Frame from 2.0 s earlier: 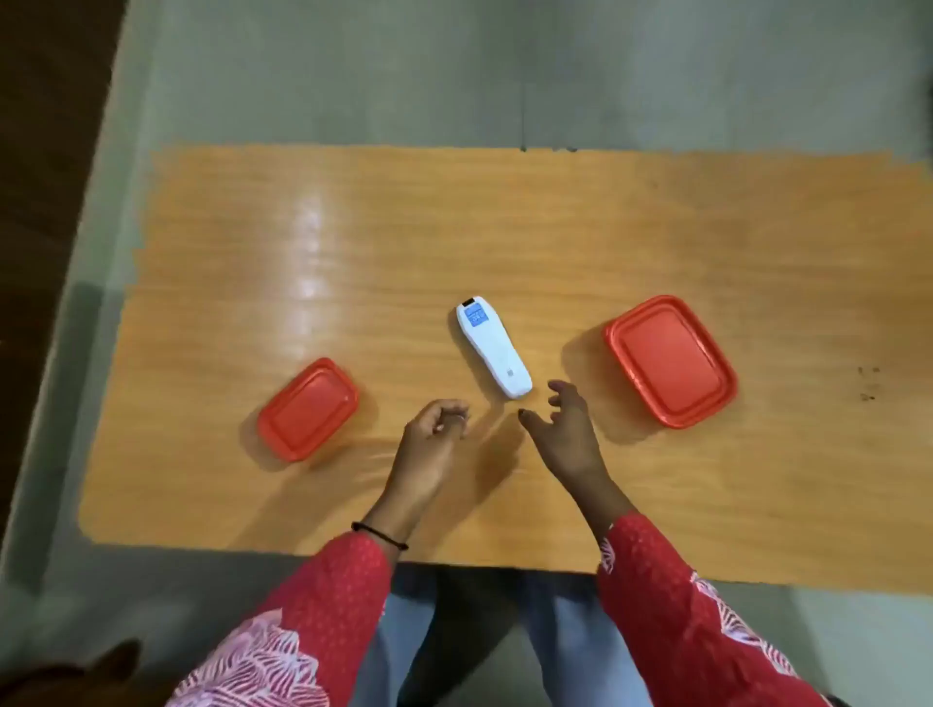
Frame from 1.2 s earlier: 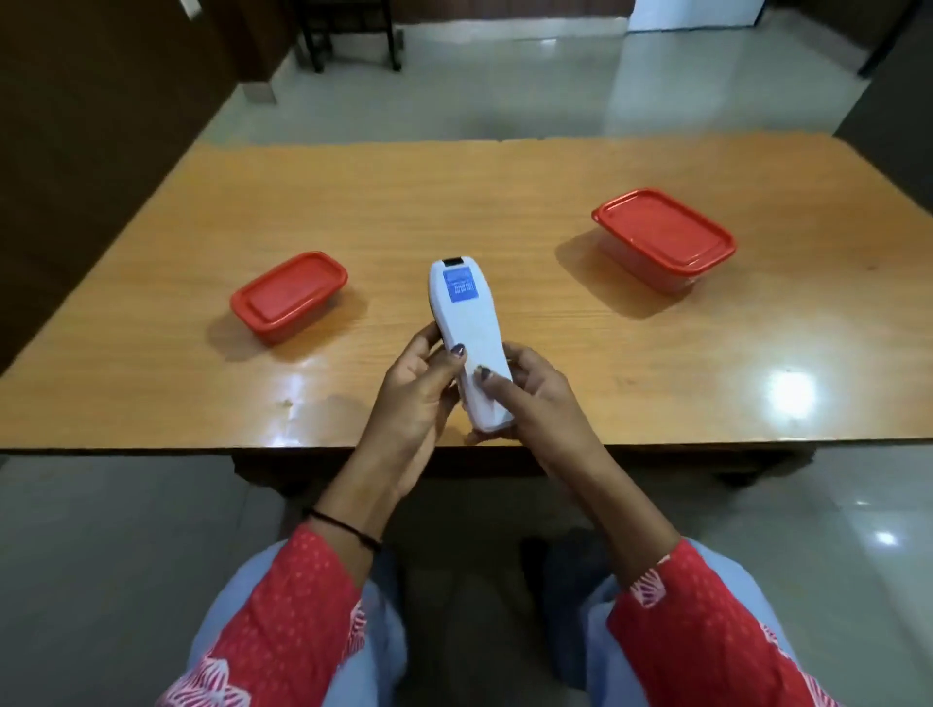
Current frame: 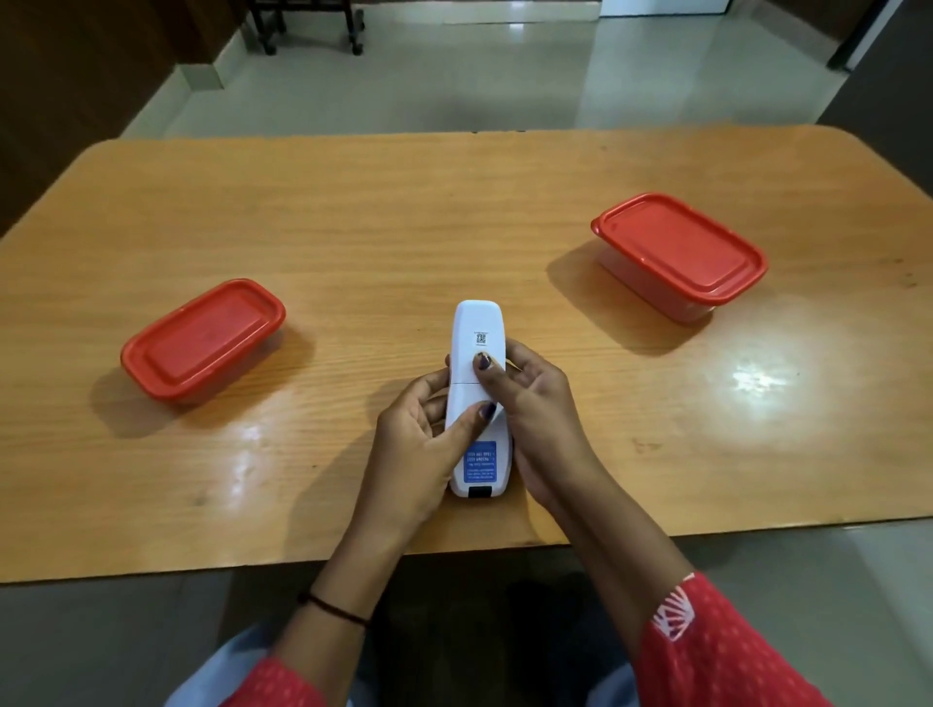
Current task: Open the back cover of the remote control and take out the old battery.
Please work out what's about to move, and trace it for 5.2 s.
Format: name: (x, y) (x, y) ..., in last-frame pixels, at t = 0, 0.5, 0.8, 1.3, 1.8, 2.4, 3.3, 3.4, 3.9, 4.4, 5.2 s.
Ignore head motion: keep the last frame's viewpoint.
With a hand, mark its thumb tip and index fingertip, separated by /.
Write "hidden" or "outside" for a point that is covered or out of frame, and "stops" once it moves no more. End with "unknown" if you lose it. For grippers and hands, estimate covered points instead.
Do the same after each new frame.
white remote control: (478, 398) (472, 393) (473, 390) (473, 386) (433, 402) (402, 359) (448, 381) stops
white battery cover: (478, 340) (465, 335) (471, 334) (469, 327) (489, 378) (447, 385) (587, 360) stops
left hand: (488, 407)/(465, 364) (475, 402)/(455, 360) (486, 418)/(455, 352) (481, 416)/(453, 351) (404, 390)/(413, 363) (392, 357)/(386, 326) (434, 366)/(418, 335) (431, 367)/(423, 332) (474, 453)/(432, 342) (449, 441)/(428, 355) (453, 433)/(430, 353)
right hand: (476, 358)/(468, 341) (468, 356)/(453, 337) (468, 364)/(454, 346) (470, 356)/(459, 336) (487, 405)/(477, 344) (421, 404)/(446, 374) (480, 399)/(473, 376) (478, 397)/(470, 370) (479, 392)/(460, 382) (446, 386)/(454, 388) (436, 392)/(437, 402)

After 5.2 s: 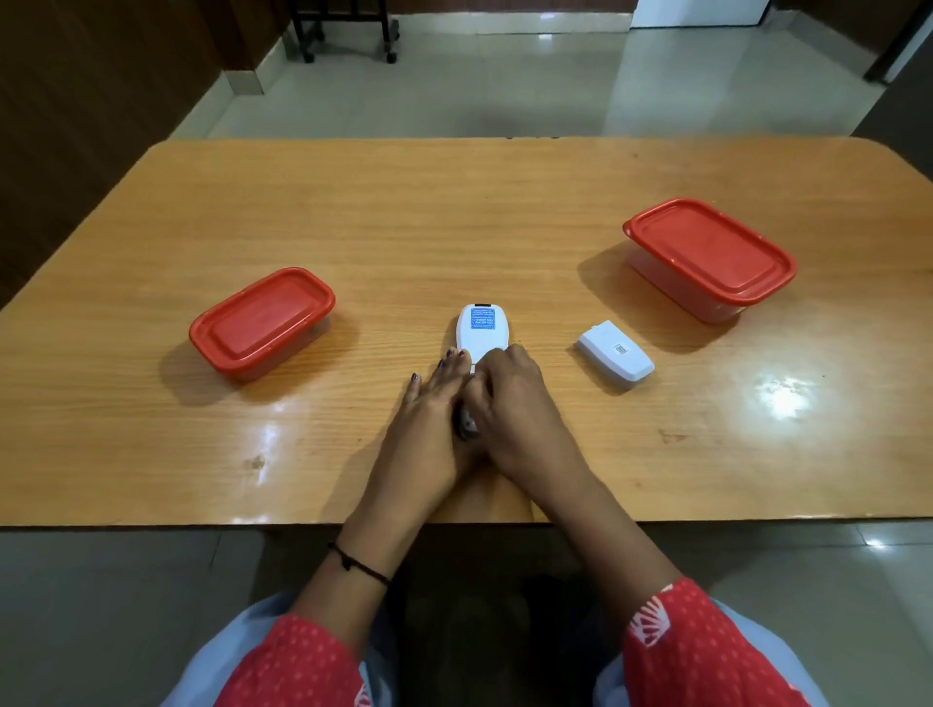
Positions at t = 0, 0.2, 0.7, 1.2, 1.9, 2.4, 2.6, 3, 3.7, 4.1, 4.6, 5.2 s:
white remote control: (478, 364) (483, 367) (481, 368) (481, 368) (480, 369) (480, 368) (480, 369) (479, 369) (482, 369) (479, 344) (482, 370) (478, 373)
left hand: (487, 415)/(468, 338) (519, 428)/(466, 335) (512, 425)/(468, 338) (499, 424)/(467, 340) (504, 422)/(470, 338) (492, 424)/(467, 340) (500, 424)/(466, 340) (505, 421)/(468, 339) (520, 427)/(466, 335) (482, 407)/(467, 341) (497, 423)/(458, 340) (442, 380)/(439, 327)
right hand: (473, 374)/(474, 384) (517, 361)/(500, 355) (482, 375)/(486, 373) (485, 372)/(485, 376) (499, 380)/(486, 376) (488, 374)/(482, 363) (498, 373)/(491, 360) (499, 368)/(482, 377) (510, 364)/(491, 368) (465, 363)/(462, 382) (490, 375)/(483, 390) (451, 442)/(437, 413)

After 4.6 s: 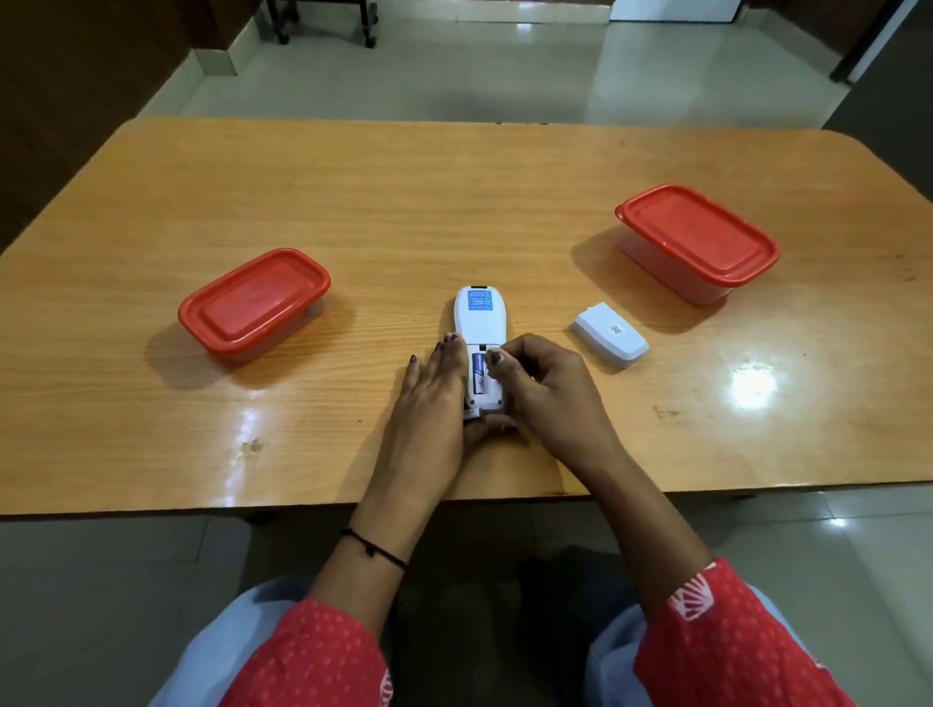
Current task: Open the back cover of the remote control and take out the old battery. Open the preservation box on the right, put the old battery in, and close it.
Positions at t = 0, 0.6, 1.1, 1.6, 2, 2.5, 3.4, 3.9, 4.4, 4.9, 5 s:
large clear plastic container: (684, 264) (684, 264) (684, 264) (684, 264) (684, 264) (684, 264) (684, 264) (672, 225) (499, 495) (458, 493) (464, 488)
large red lid: (698, 235) (698, 235) (698, 235) (698, 235) (698, 235) (698, 235) (698, 235) (685, 194) (517, 420) (492, 466) (496, 466)
left hand: (498, 402)/(458, 320) (451, 355)/(444, 305) (516, 412)/(463, 308) (499, 399)/(466, 326) (487, 400)/(463, 328) (491, 397)/(469, 331) (519, 369)/(483, 313) (571, 367)/(528, 287) (557, 586)/(407, 364) (534, 550)/(415, 395) (539, 547)/(425, 393)
right hand: (493, 354)/(486, 369) (459, 418)/(444, 390) (587, 353)/(584, 358) (497, 361)/(481, 350) (484, 343)/(486, 353) (475, 376)/(472, 367) (700, 295)/(714, 265) (715, 285)/(730, 230) (556, 517)/(524, 423) (476, 563)/(466, 481) (497, 556)/(484, 471)

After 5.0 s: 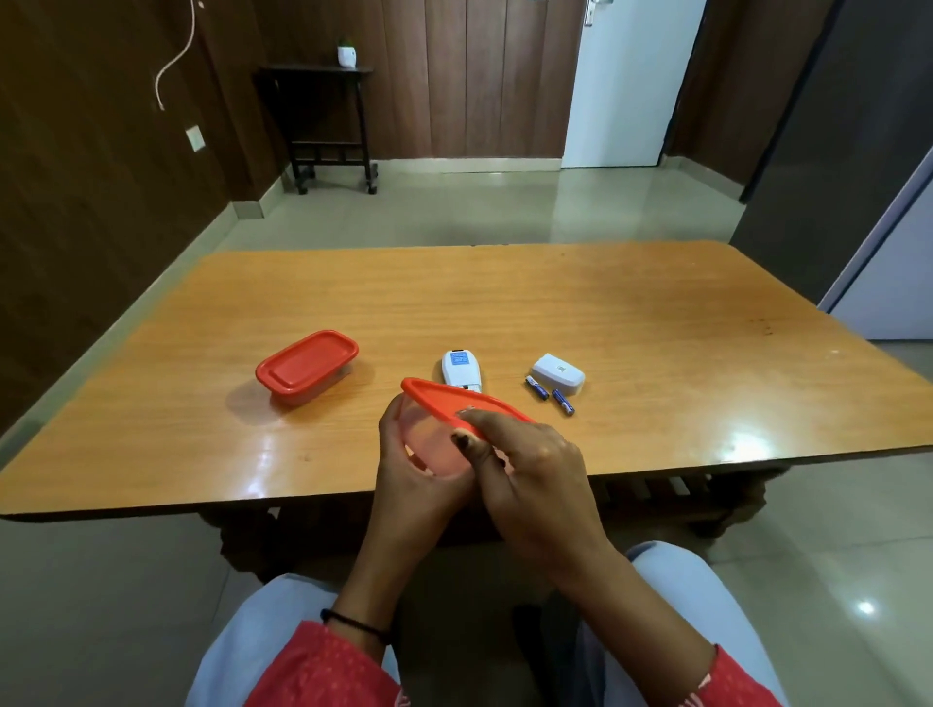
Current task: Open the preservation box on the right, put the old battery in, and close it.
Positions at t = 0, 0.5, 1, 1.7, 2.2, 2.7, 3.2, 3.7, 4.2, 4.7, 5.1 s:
blue battery: (536, 388) (536, 388) (536, 388) (536, 388) (536, 388) (540, 387) (633, 392) (653, 418) (653, 418) hidden hidden
blue battery: (563, 402) (563, 402) (563, 402) (563, 402) (589, 383) (623, 358) (663, 398) (682, 408) (682, 408) hidden hidden
large clear plastic container: (452, 437) (494, 434) (606, 416) (665, 400) (666, 405) (666, 405) (666, 405) (666, 405) (657, 412) (681, 446) (683, 445)
large red lid: (466, 407) (583, 347) (713, 378) (708, 374) (708, 374) (708, 374) (708, 374) (708, 374) (747, 344) (689, 408) (686, 416)
left hand: (495, 464)/(429, 385) (505, 469)/(446, 387) (625, 443)/(552, 366) (700, 454)/(639, 410) (531, 403)/(514, 367) (552, 395)/(539, 380) (639, 397)/(627, 374) (628, 382)/(623, 361) (606, 413)/(594, 385) (644, 421)/(632, 411) (647, 426)/(632, 420)
right hand: (466, 430)/(460, 408) (645, 275)/(625, 323) (731, 399)/(737, 404) (748, 387)/(764, 372) (575, 390)/(568, 388) (622, 360)/(618, 362) (663, 402)/(658, 402) (749, 397)/(742, 372) (808, 358)/(797, 360) (761, 439)/(757, 431) (746, 449)/(725, 435)

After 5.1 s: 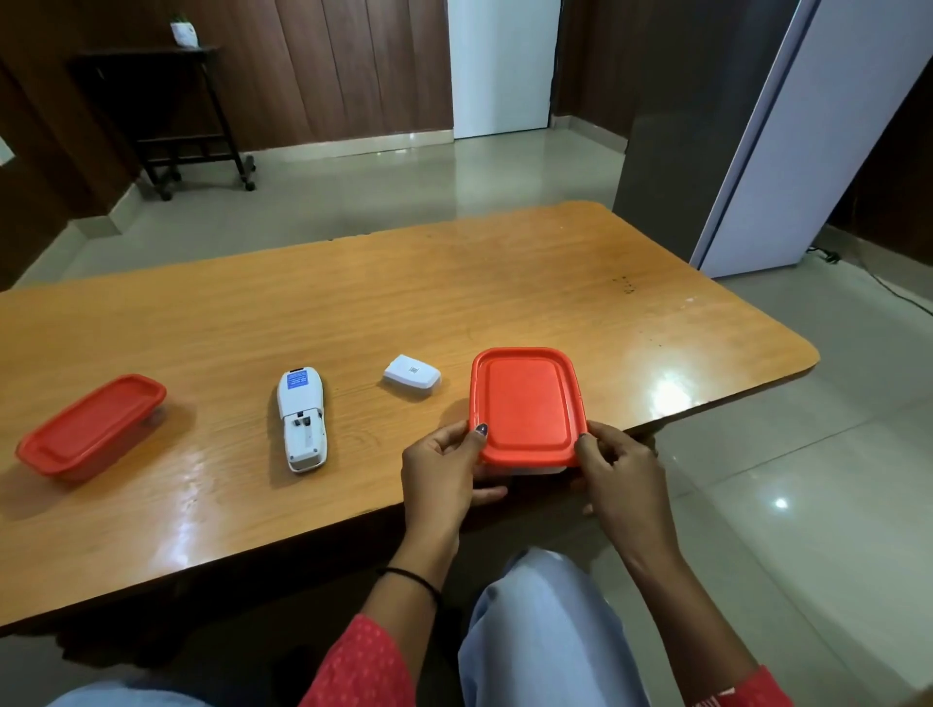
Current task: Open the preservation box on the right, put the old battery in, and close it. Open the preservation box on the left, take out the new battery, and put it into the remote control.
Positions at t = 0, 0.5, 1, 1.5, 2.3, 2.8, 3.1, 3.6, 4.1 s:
large clear plastic container: (525, 440) hidden hidden hidden (569, 228) (562, 214) stops
large red lid: (526, 407) (546, 404) (569, 435) (642, 312) (567, 210) (560, 196) stops
left hand: (483, 427)/(476, 421) (540, 460)/(516, 445) (548, 289)/(509, 369) (643, 284)/(605, 290) (551, 197)/(551, 214) (538, 189)/(537, 201) (513, 169)/(523, 175) (142, 429)/(171, 415) (118, 444)/(6, 415)
right hand: (584, 433)/(563, 421) (641, 399)/(607, 399) (679, 337)/(660, 399) (755, 250)/(701, 311) (608, 201)/(600, 206) (627, 183)/(613, 192) (583, 165)/(560, 166) (338, 388)/(303, 396) (189, 432)/(158, 420)

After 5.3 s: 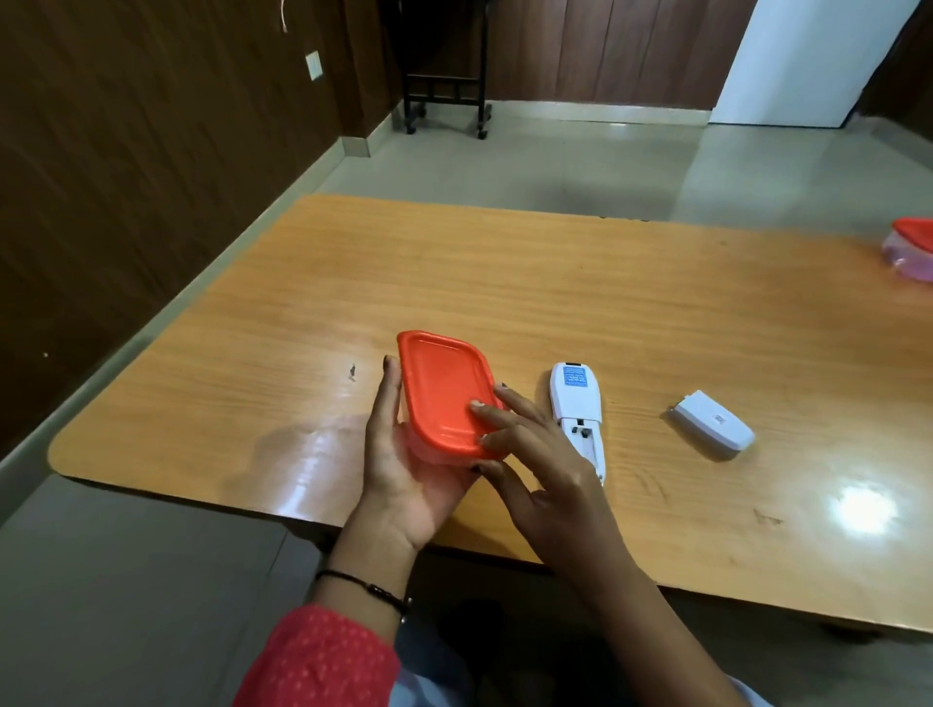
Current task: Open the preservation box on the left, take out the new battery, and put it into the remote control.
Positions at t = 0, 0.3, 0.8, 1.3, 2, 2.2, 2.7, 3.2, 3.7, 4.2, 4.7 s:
small clear plastic container: (443, 429) (410, 438) (405, 446) (389, 433) (364, 414) (375, 411) (381, 434) (401, 435) (384, 434) stops
small red lid: (450, 394) (415, 411) (410, 418) (424, 389) (491, 346) (457, 346) (431, 356) stops
blue battery: hidden hidden hidden hidden (400, 418) (402, 405) (402, 417) (505, 405) (619, 392) (594, 424) (587, 444)
left hand: (393, 359)/(475, 381) (334, 381)/(411, 389) (335, 383)/(412, 397) (399, 379)/(460, 407) (288, 375)/(354, 370) (317, 388)/(341, 379) (337, 438)/(333, 382) (377, 421)/(377, 377) (564, 454)/(556, 401) (616, 477)/(567, 389) (591, 473)/(573, 405)
right hand: (479, 456)/(483, 447) (453, 473)/(448, 427) (430, 459)/(422, 436) (404, 402)/(409, 384) (529, 300)/(517, 314) (496, 309)/(488, 323) (412, 389)/(404, 376) (397, 400)/(407, 392) (624, 393)/(619, 365) (594, 422)/(596, 406) (602, 475)/(593, 479)

